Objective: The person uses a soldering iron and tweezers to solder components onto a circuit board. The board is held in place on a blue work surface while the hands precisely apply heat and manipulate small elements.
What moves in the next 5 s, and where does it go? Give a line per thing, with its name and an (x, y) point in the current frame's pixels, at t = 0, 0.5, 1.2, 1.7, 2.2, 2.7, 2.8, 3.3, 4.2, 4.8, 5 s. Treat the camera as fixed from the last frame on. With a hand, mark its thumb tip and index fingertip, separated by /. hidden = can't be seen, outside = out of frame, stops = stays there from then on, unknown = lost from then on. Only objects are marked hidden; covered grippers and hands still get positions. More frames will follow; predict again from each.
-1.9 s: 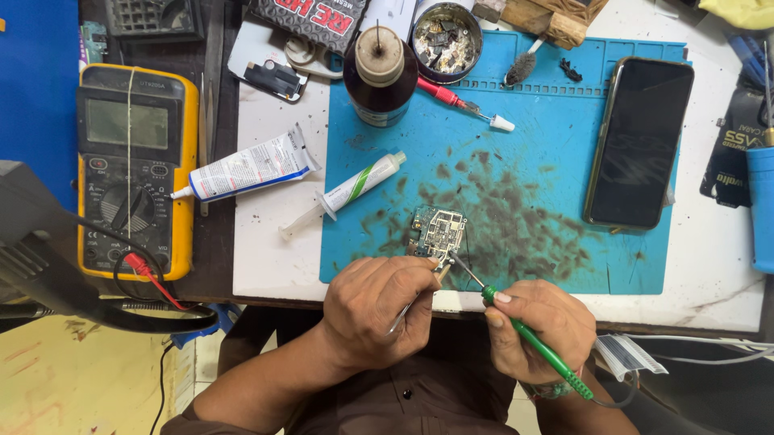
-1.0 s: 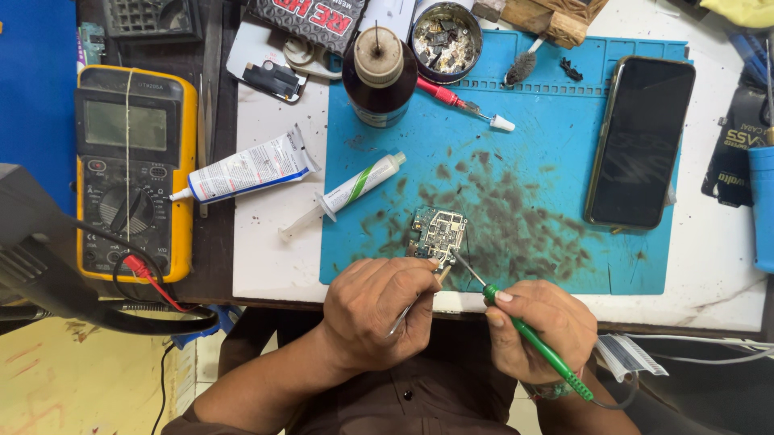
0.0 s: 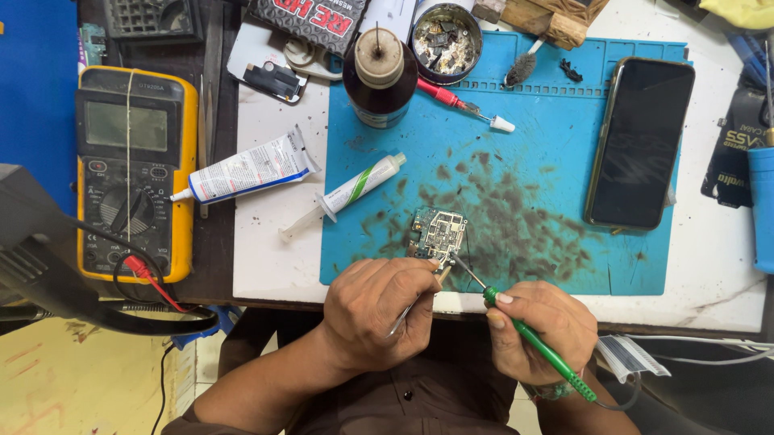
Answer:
green soldering iron: (525, 331) (524, 330) (524, 328) (524, 329) (524, 327) (526, 328) (525, 331) (526, 330) (535, 323) (522, 317) (519, 312)
right hand: (491, 303)/(506, 294) (491, 303)/(505, 294) (489, 302)/(507, 293) (488, 302)/(506, 294) (489, 300)/(505, 292) (493, 302)/(507, 295) (493, 301)/(509, 295) (492, 300)/(508, 294) (503, 296)/(521, 286) (495, 285)/(508, 281) (492, 285)/(507, 278)

